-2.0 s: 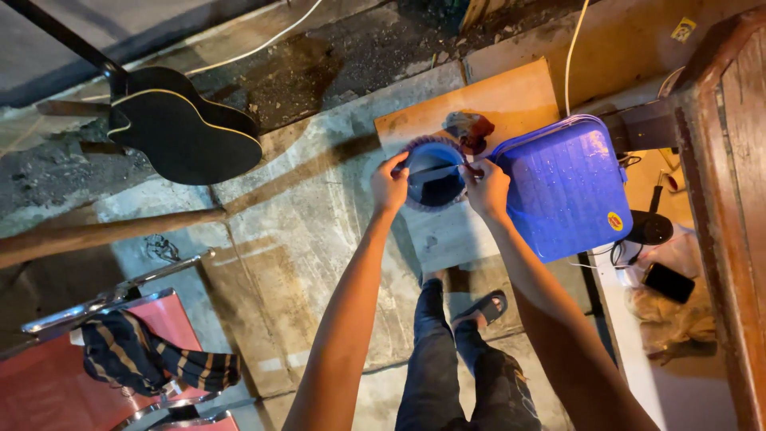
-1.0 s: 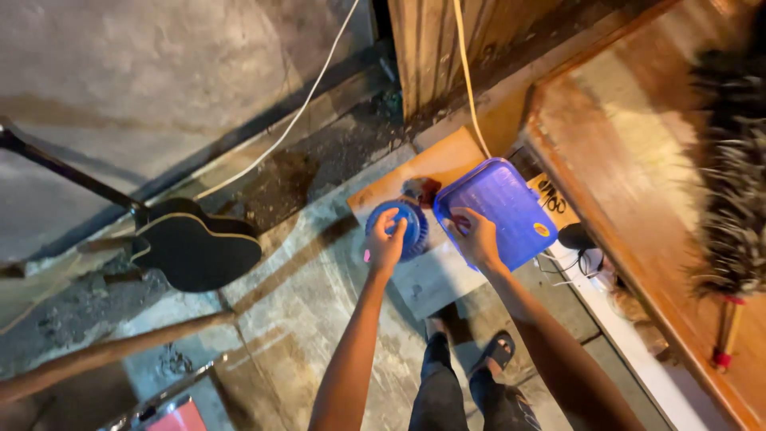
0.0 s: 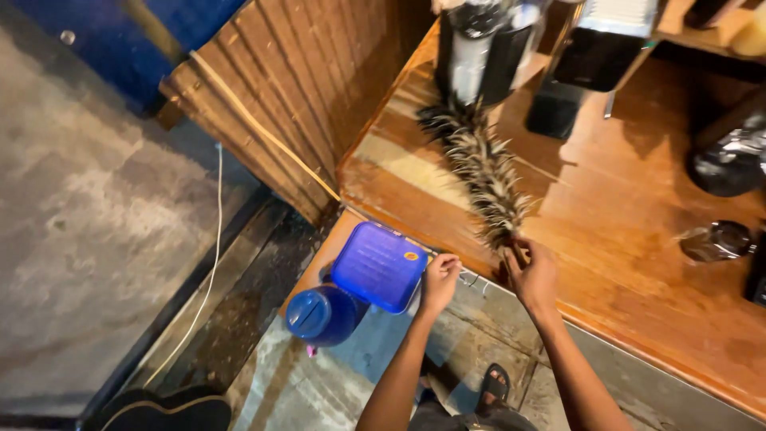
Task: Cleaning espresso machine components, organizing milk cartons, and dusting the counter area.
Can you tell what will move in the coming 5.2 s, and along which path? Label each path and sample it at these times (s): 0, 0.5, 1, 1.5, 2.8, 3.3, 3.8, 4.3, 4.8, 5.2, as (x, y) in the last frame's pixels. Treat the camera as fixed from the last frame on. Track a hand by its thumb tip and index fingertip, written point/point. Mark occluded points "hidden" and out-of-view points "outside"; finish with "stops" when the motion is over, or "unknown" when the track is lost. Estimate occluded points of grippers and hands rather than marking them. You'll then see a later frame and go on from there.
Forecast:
feather duster: (481, 177) (490, 176) (574, 195) (677, 210) (544, 183) (531, 153) (402, 181) (365, 182) (644, 238) (717, 292)
left hand: (459, 265)/(457, 258) (521, 252)/(515, 247) (591, 279)/(590, 270) (657, 282)/(654, 260) (568, 275)/(558, 249) (543, 225)/(532, 202) (428, 261)/(414, 236) (418, 269)/(402, 242) (626, 349)/(624, 311) (684, 400)/(685, 362)
right hand: (507, 255)/(516, 244) (526, 260)/(529, 257) (590, 289)/(603, 282) (642, 295)/(656, 278) (566, 284)/(569, 267) (544, 232)/(543, 223) (430, 266)/(428, 254) (421, 274)/(416, 258) (612, 362)/(630, 341) (661, 411)/(682, 394)

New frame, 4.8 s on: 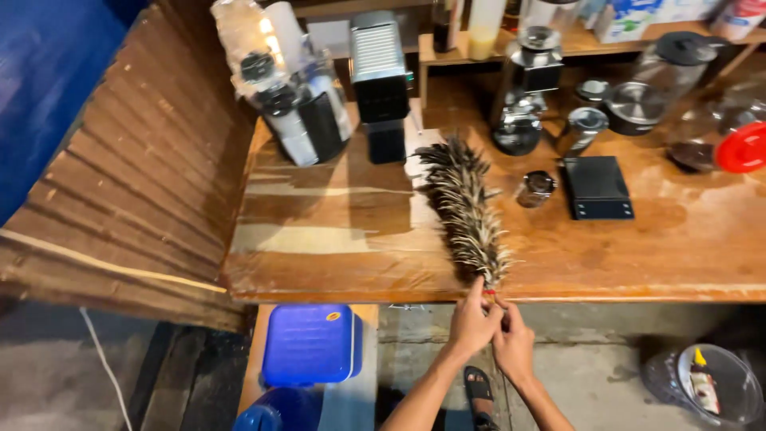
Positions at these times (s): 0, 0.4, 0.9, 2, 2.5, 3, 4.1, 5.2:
feather duster: (467, 215) (529, 229) (490, 224) (240, 317) (349, 252) (432, 251) (502, 256) (510, 259)
left hand: (493, 308)/(480, 278) (549, 323)/(538, 293) (512, 314)/(500, 287) (321, 354)/(297, 343) (396, 306)/(385, 295) (450, 265)/(443, 268) (515, 257)/(512, 267) (490, 169)/(474, 148)
right hand: (494, 323)/(497, 299) (546, 340)/(551, 318) (511, 331)/(514, 308) (320, 361)/(310, 352) (428, 329)/(419, 312) (545, 314)/(538, 303) (623, 258)/(619, 255) (531, 160)/(536, 152)

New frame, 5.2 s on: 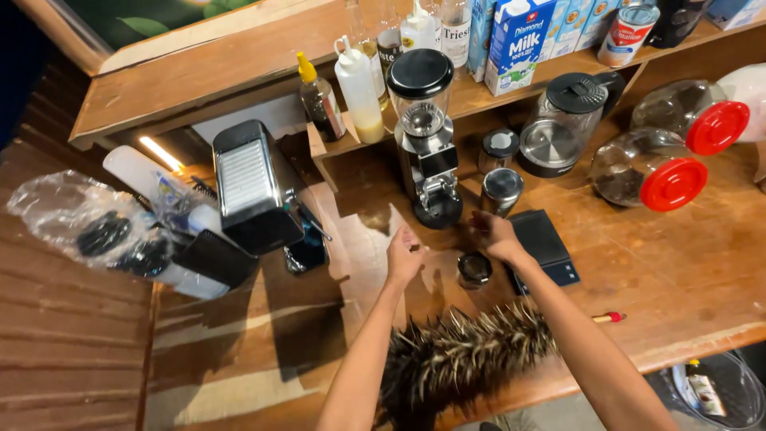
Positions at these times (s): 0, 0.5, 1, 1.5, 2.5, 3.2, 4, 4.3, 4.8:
black grinder drip tray: (438, 212) (433, 216) (439, 217) (436, 223) (461, 234) (565, 253) outside outside outside
left hand: (427, 249)/(406, 227) (416, 217)/(408, 212) (420, 222)/(414, 219) (418, 232)/(412, 229) (437, 242)/(431, 235) (530, 251)/(523, 242) (751, 319)/(741, 301) outside outside
right hand: (468, 231)/(471, 219) (446, 207)/(454, 206) (457, 210)/(459, 205) (462, 227)/(465, 221) (492, 238)/(493, 229) (596, 266)/(598, 257) outside outside outside

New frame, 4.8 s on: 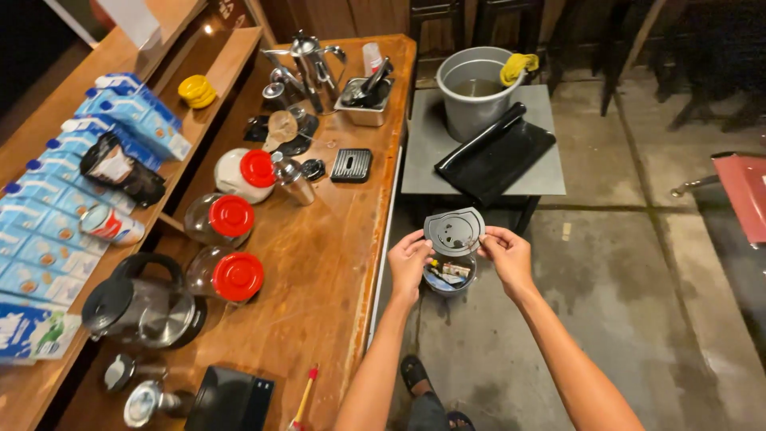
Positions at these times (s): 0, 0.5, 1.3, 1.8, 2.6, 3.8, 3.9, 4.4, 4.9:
black grinder drip tray: (455, 231) (495, 186) (491, 108) (505, 54) (482, 65) hidden hidden hidden hidden
left hand: (430, 244)/(422, 232) (470, 192)/(465, 181) (469, 112)/(465, 106) (485, 61)/(482, 55) (472, 69)/(467, 75) (468, 36)/(456, 32) (463, 33)/(451, 30) (440, 38)/(431, 34) (398, 68)/(388, 62)
right hand: (482, 238)/(483, 230) (521, 195)/(524, 189) (513, 114)/(516, 112) (524, 58)/(526, 57) (496, 63)/(499, 62) (487, 47)/(488, 38) (486, 40)/(486, 30) (469, 33)/(472, 21) (429, 49)/(430, 35)

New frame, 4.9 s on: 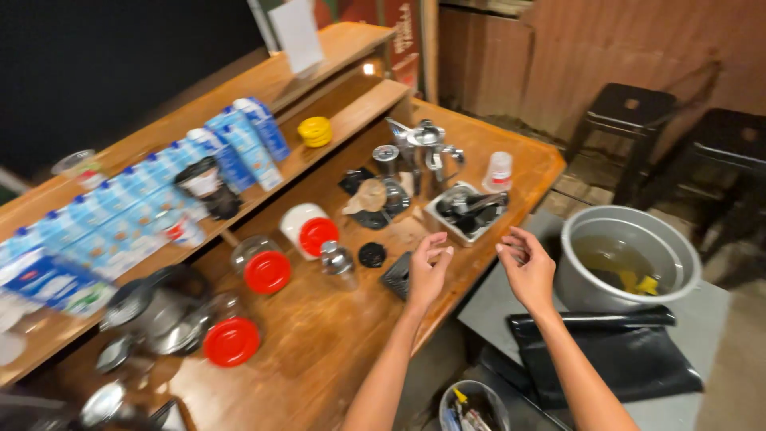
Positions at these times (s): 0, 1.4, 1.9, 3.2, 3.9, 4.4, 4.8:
left hand: (450, 252)/(446, 236) outside outside outside outside outside outside
right hand: (499, 249)/(509, 230) outside/(161, 414) outside outside outside/(55, 426) (56, 423)/(70, 419) (46, 430)/(58, 427)

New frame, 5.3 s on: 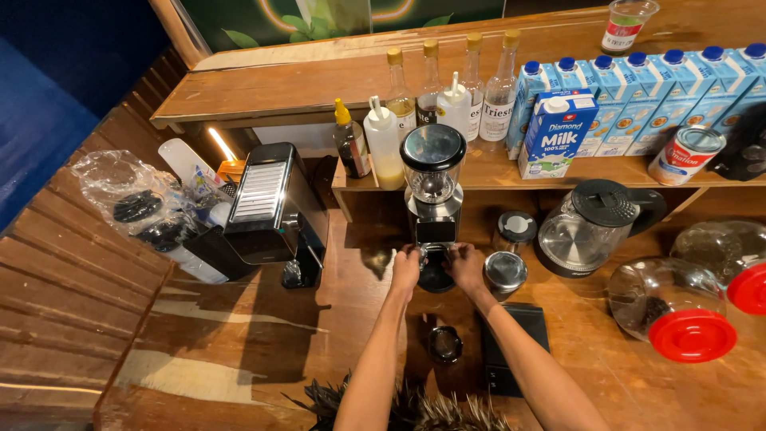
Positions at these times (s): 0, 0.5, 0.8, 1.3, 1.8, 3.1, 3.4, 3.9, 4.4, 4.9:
chrome portafilter holder fork: (433, 251) (436, 255) (438, 256) (436, 260) (435, 280) (616, 296) (760, 337) outside outside outside
left hand: (419, 246)/(423, 253) (419, 241)/(425, 247) (420, 242)/(426, 243) (414, 234)/(423, 255) (420, 269)/(419, 274) (599, 289)/(594, 282) (743, 324)/(725, 311) outside outside outside
right hand: (450, 246)/(451, 249) (466, 224)/(452, 244) (463, 220)/(454, 242) (465, 234)/(455, 249) (454, 264)/(452, 269) (654, 294)/(647, 294) outside outside outside outside

